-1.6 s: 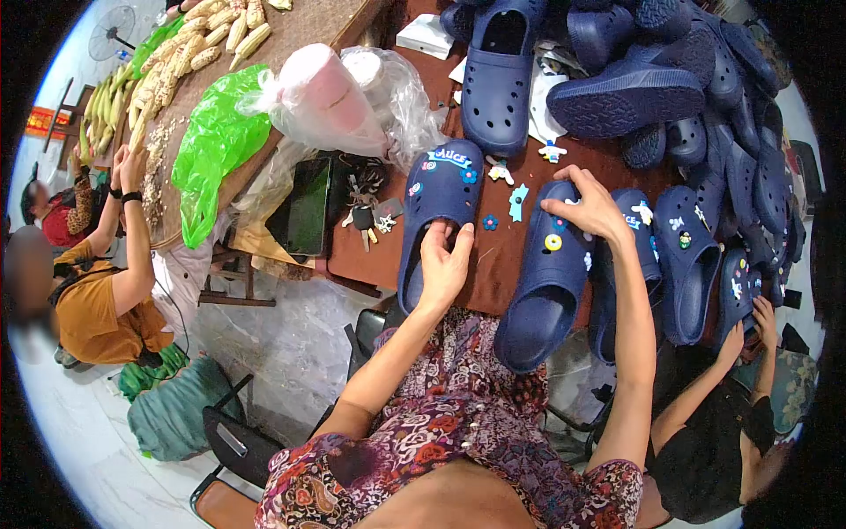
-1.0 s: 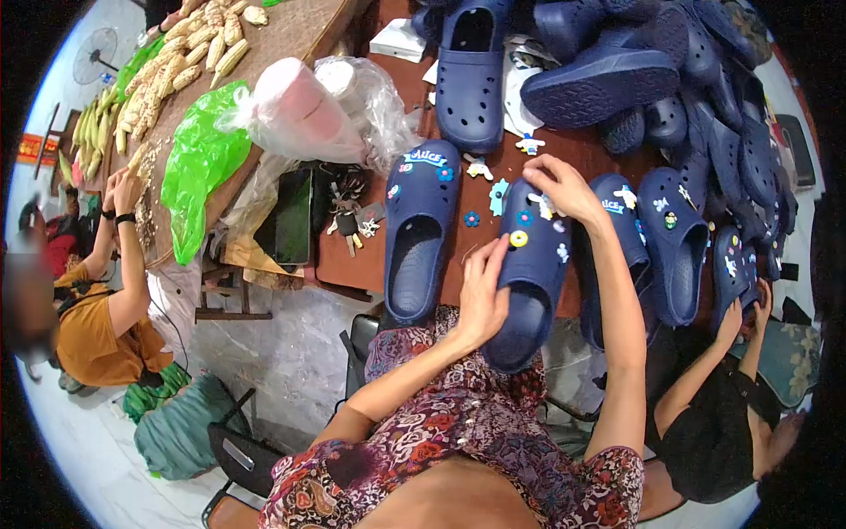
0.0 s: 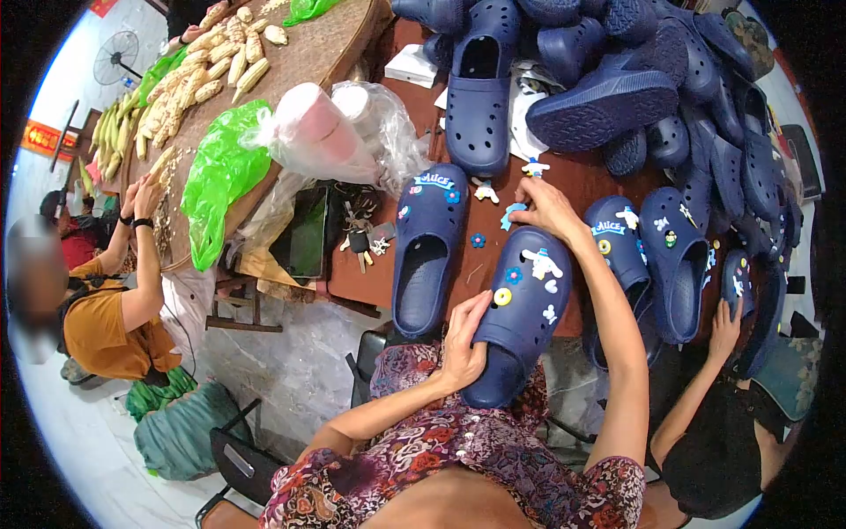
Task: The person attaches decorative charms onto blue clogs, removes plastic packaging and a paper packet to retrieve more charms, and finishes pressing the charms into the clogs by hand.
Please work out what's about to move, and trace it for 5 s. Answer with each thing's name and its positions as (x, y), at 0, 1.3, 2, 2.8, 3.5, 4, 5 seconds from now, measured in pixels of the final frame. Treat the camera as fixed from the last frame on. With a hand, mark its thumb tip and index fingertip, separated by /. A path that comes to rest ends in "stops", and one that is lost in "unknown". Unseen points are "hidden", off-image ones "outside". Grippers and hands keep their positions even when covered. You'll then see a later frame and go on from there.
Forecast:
navy clog with white dog and yellow ring charms: (521, 315) (522, 282) stops
light blue Alice banner charm: (512, 216) (494, 211) stops
left hand: (477, 334)/(489, 294) (442, 188)/(445, 159) (431, 132)/(430, 134) (439, 133)/(435, 133) (446, 137)/(442, 132) (448, 139)/(447, 135) (427, 131)/(424, 128)
right hand: (514, 217)/(525, 200) (483, 156)/(513, 145) (489, 152)/(512, 142) (494, 151)/(513, 144) (505, 145)/(520, 142) (500, 151)/(519, 145) (516, 170)/(520, 158)

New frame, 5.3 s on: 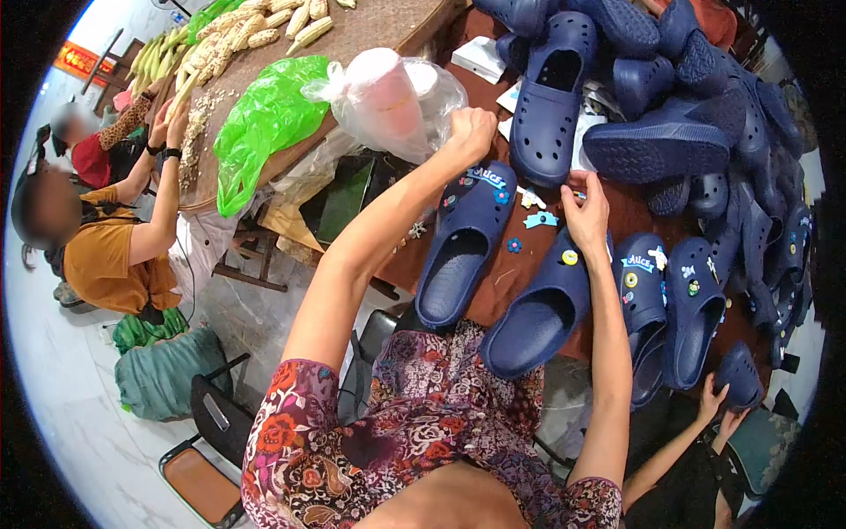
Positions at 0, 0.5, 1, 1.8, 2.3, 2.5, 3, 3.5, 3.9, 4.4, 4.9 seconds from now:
small blue flower charm: (514, 245) (514, 245) (514, 245) (517, 240) (512, 224) (505, 220) (503, 208) stops
left hand: (481, 131)/(482, 132) (499, 130)/(499, 126) (481, 294)/(478, 264) (496, 233)/(490, 235) (487, 236)/(482, 251) (489, 237)/(481, 252) (497, 243)/(489, 233) (500, 246)/(492, 227) (504, 246)/(501, 241) (507, 247)/(503, 237) (502, 249)/(500, 231)
right hand: (567, 188)/(572, 177) (566, 186)/(572, 179) (541, 219)/(542, 211) (523, 241)/(525, 229) (519, 223)/(520, 218) (512, 222)/(512, 219) (511, 210)/(510, 205) (508, 212)/(510, 207) (509, 221)/(512, 212) (508, 212)/(515, 203) (505, 211)/(510, 208)

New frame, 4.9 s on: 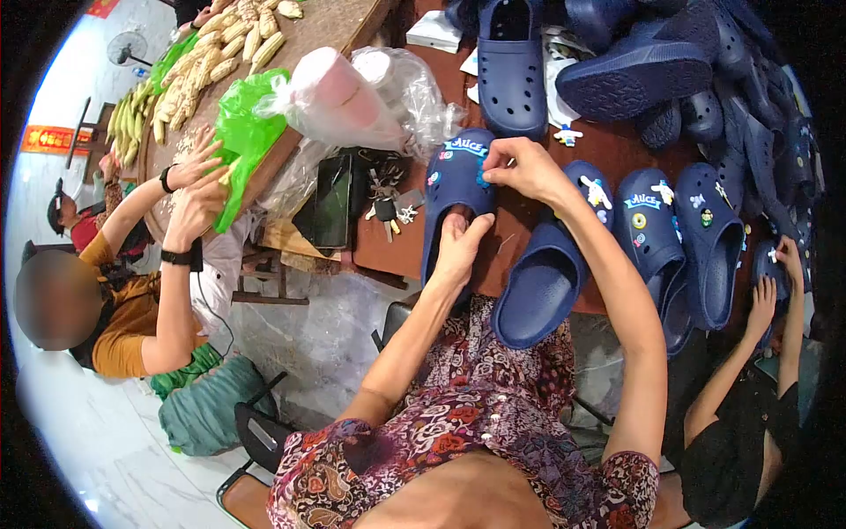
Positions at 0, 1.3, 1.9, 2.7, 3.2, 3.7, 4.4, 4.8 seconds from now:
light blue Alice banner charm: (530, 176) (530, 176) (530, 176) (530, 176) (530, 176) (530, 176) (515, 171) (589, 165)
left hand: (490, 216)/(487, 197) (489, 186)/(483, 182) (498, 213)/(484, 200) (511, 281)/(523, 239) stops
right hand: (487, 176)/(492, 171) (587, 179)/(592, 166) (574, 188)/(589, 160) (587, 196)/(597, 175) (547, 171)/(545, 164) (558, 160)/(556, 153) (526, 178)/(527, 168) (593, 164)/(592, 162)

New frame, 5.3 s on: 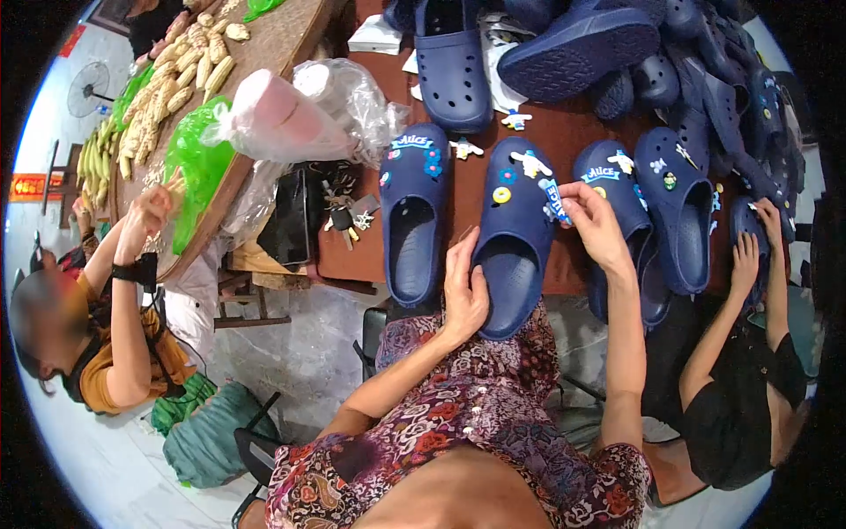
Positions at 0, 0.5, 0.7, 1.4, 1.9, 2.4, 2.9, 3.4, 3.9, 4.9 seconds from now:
plain navy clog with strap: (451, 49) (451, 49) (451, 49) (451, 49) (451, 49) (451, 49) (451, 49) (449, 42) (435, 41) (424, 36)
light blue Alice banner charm: (554, 201) (550, 224) (549, 223) (552, 228) (544, 227) (540, 121) (528, 129) hidden hidden hidden
left hand: (475, 270)/(474, 230) (478, 269)/(475, 229) (490, 281)/(489, 249) (535, 253)/(532, 245) (537, 253)/(535, 253) (529, 264)/(528, 246) (511, 264)/(516, 243) (439, 158)/(433, 128) (450, 129)/(393, 85) (420, 126)/(400, 91)
right hand: (562, 201)/(555, 196) (557, 223)/(550, 216) (556, 223)/(550, 217) (563, 229)/(555, 223) (552, 233)/(548, 225) (548, 116)/(545, 113) (533, 117)/(534, 113) (461, 106)/(487, 98) (455, 105)/(467, 98) (510, 95)/(512, 98)

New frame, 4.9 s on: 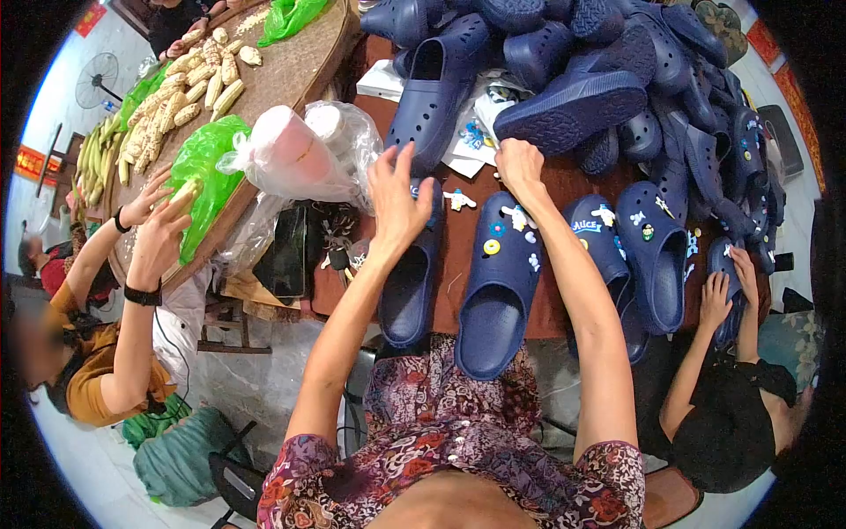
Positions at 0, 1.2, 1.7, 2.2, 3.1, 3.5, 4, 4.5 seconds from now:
white plastic packet of charms: (465, 156) (458, 163) (477, 191) (484, 192) (497, 194) (499, 183) (503, 175) (491, 160)
left hand: (422, 178)/(408, 144) (441, 160)/(437, 148) (472, 196)/(472, 185) (492, 211)/(488, 203) (486, 200)/(482, 199) (495, 197)/(489, 191) (463, 163)/(460, 161) (455, 148)/(461, 144)
right hand: (504, 151)/(506, 154) (534, 156)/(528, 146) (488, 204)/(485, 191) (490, 208)/(495, 204) (503, 198)/(514, 197) (499, 194)/(505, 175) (523, 182)/(518, 168) (500, 164)/(493, 146)

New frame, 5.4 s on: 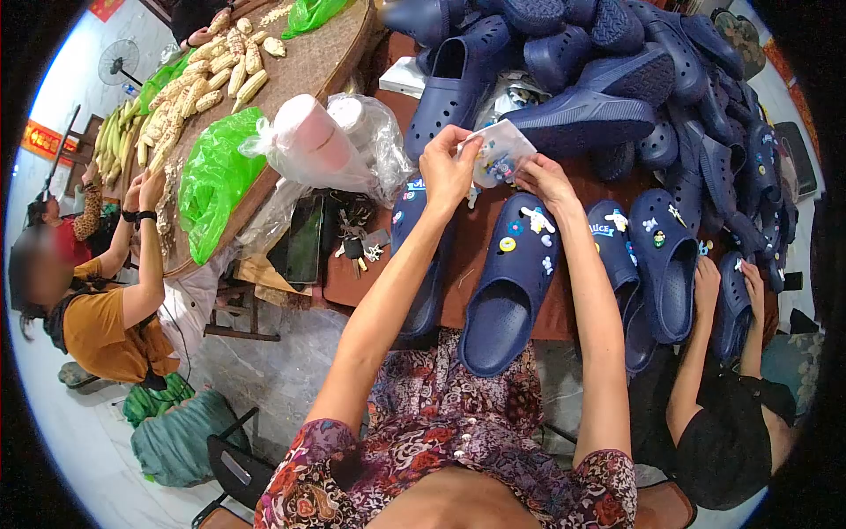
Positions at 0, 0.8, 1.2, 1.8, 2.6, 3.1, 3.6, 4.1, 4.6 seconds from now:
white plastic packet of charms: (497, 153) (499, 150) (495, 156) (502, 160) (496, 154) (498, 156) (497, 153) (495, 150) (478, 147)
left hand: (479, 138)/(473, 142) (491, 139)/(476, 136) (493, 136)/(476, 138) (505, 139)/(477, 133) (493, 156)/(478, 139) (489, 157)/(481, 153) (489, 152)/(482, 154) (479, 146)/(475, 141) (463, 146)/(455, 134)
right hand: (520, 157)/(517, 159) (516, 157)/(510, 163) (516, 161)/(507, 156) (520, 154)/(512, 157) (522, 155)/(515, 158) (513, 163)/(510, 146) (497, 164)/(499, 146) (500, 161)/(506, 151) (523, 176)/(527, 163)

